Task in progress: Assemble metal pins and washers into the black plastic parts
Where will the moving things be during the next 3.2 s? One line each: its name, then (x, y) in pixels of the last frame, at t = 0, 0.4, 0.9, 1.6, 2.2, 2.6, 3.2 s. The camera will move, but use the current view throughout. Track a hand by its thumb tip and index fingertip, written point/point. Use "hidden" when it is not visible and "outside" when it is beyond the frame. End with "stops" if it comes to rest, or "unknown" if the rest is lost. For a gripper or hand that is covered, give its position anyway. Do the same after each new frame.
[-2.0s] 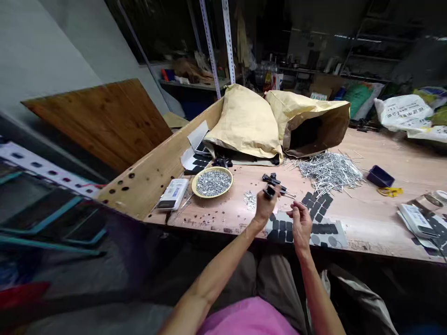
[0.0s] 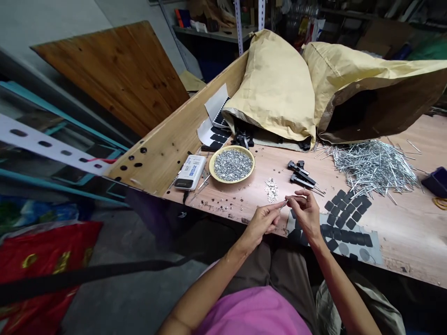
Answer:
black plastic part with metal pin: (278, 208) (285, 212) (287, 213) (297, 217) (300, 221) (304, 218) (311, 216)
left hand: (284, 210)/(287, 201) (292, 214)/(294, 204) (294, 215)/(295, 204) (304, 224)/(306, 218) (299, 224)/(305, 222) (309, 223)/(311, 220) (313, 221)/(317, 213)
right hand: (289, 198)/(295, 195) (296, 205)/(303, 202) (297, 212)/(292, 207) (307, 215)/(300, 215) (309, 223)/(302, 220) (316, 216)/(305, 215) (321, 216)/(313, 210)

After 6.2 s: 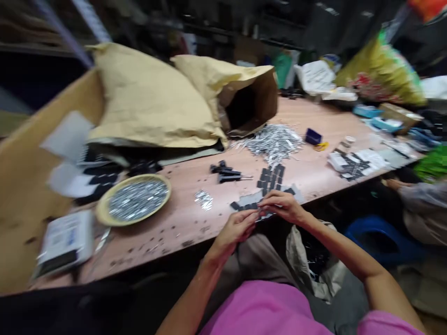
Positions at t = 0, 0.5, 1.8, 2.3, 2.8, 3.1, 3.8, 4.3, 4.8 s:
black plastic part with metal pin: (257, 211) (248, 203) (253, 194) (300, 171) (299, 175) (298, 177) hidden hidden hidden
black plastic part with metal pin: hidden (226, 177) (226, 177) (226, 177) (226, 177) (226, 177) (224, 175) (220, 167) (224, 204)
left hand: (260, 213)/(265, 215) (248, 206)/(254, 201) (253, 196)/(255, 191) (221, 204)/(218, 197) (222, 205)/(219, 199) (223, 205)/(219, 199) (240, 178)/(241, 177) (225, 164)/(227, 164) (230, 185)/(233, 184)
right hand: (262, 209)/(254, 208) (252, 198)/(247, 201) (260, 192)/(259, 195) (283, 170)/(281, 175) (280, 177)/(280, 181) (282, 175)/(281, 179) (310, 225)/(311, 229) (260, 174)/(257, 176) (248, 170)/(247, 172)

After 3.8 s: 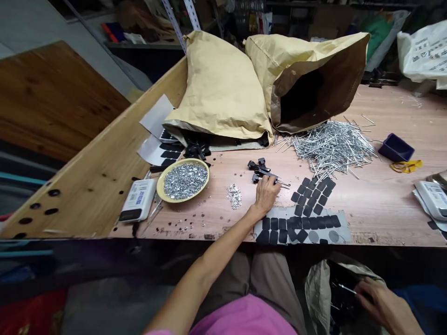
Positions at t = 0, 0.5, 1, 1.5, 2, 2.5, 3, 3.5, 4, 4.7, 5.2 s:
black plastic part with metal pin: (263, 179) (258, 177) (251, 218) (273, 207) (278, 213) (283, 224) (288, 236) (305, 250) (301, 276) (303, 274) (306, 268)
left hand: (278, 187)/(279, 186) (263, 175)/(266, 175) (263, 200)/(267, 197) (278, 209)/(282, 203) (282, 215)/(286, 206) (287, 228)/(292, 221) (289, 240)/(297, 239) (294, 269)/(308, 260) unknown
right hand: (355, 290)/(355, 295) (303, 196)/(298, 195) (290, 181)/(287, 183) (281, 201)/(286, 199) (287, 210)/(289, 207) (290, 221)/(286, 219) (297, 237)/(291, 234) (301, 252)/(302, 246) (312, 286)/(303, 273) (313, 282)/(307, 271) (311, 272)/(309, 266)

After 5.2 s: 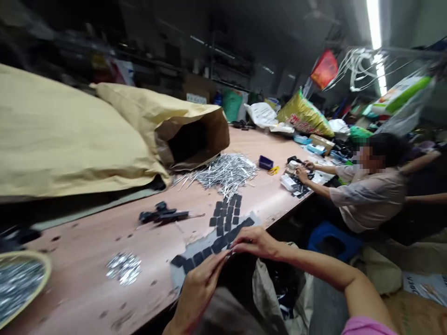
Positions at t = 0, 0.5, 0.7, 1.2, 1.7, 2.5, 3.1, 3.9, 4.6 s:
black plastic part with metal pin: (228, 253) (227, 251) (220, 248) (217, 246) (216, 244) (259, 194) (255, 202) hidden hidden
left hand: (224, 260)/(234, 253) (223, 256)/(233, 250) (221, 250)/(228, 246) (218, 242)/(225, 240) (217, 236)/(222, 233) (162, 261)/(150, 255) (164, 262)/(149, 257) (175, 217)/(180, 210) (186, 210)/(188, 210)
right hand: (231, 252)/(230, 252) (229, 239)/(232, 249) (228, 241)/(224, 240) (229, 230)/(238, 240) (218, 240)/(217, 248) (243, 196)/(242, 200) (239, 202)/(239, 208) (268, 240)/(269, 245) (208, 224)/(206, 228)

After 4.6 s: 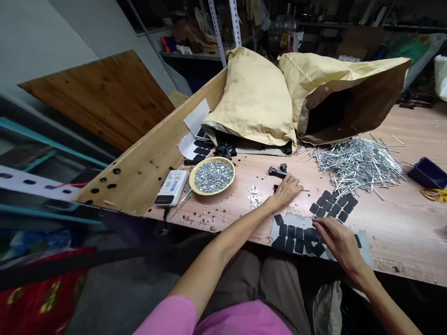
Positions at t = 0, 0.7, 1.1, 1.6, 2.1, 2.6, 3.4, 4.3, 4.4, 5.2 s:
black plastic part with metal pin: (285, 188) (234, 217) (238, 228) (259, 240) (276, 240) (279, 241) (285, 241) (291, 269) (296, 270) (299, 248)
left hand: (298, 189)/(299, 190) (246, 194)/(249, 197) (249, 219)/(248, 214) (269, 235)/(269, 224) (280, 243)/(287, 234) (283, 246)/(291, 234) (286, 252)/(294, 237) (291, 273)/(298, 273) (292, 277)/(299, 273) (300, 258)/(307, 249)
right hand: (318, 226)/(312, 224) (263, 200)/(261, 201) (257, 205)/(257, 204) (274, 222)/(274, 220) (289, 236)/(301, 234) (291, 240)/(302, 239) (293, 245)/(289, 236) (299, 275)/(297, 270) (300, 276)/(300, 271) (310, 251)/(303, 246)

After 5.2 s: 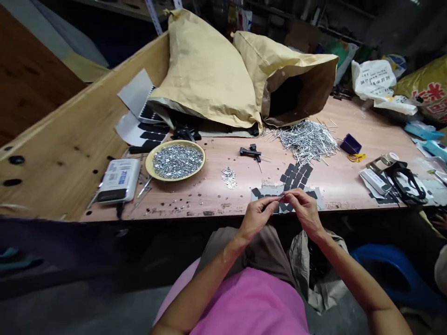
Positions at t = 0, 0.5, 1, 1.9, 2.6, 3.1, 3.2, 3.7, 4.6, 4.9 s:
black plastic part with metal pin: (278, 198) (274, 193) (275, 193) (281, 196) (271, 196) (281, 201) (286, 202) (317, 178) (323, 180) (317, 185)
left hand: (280, 203)/(284, 198) (274, 197)/(280, 193) (273, 197)/(281, 195) (276, 201)/(283, 197) (274, 193)/(276, 192) (284, 185)/(283, 184) (287, 185)/(287, 184) (291, 181)/(287, 176) (251, 190)/(242, 181) (251, 190)/(243, 181)
right hand: (287, 194)/(281, 196) (280, 192)/(275, 191) (281, 191)/(276, 191) (285, 191)/(284, 199) (286, 192)/(285, 200) (285, 195)/(280, 194) (288, 193)/(284, 195) (312, 173)/(310, 177) (312, 177)/(312, 183) (306, 184)/(308, 189)

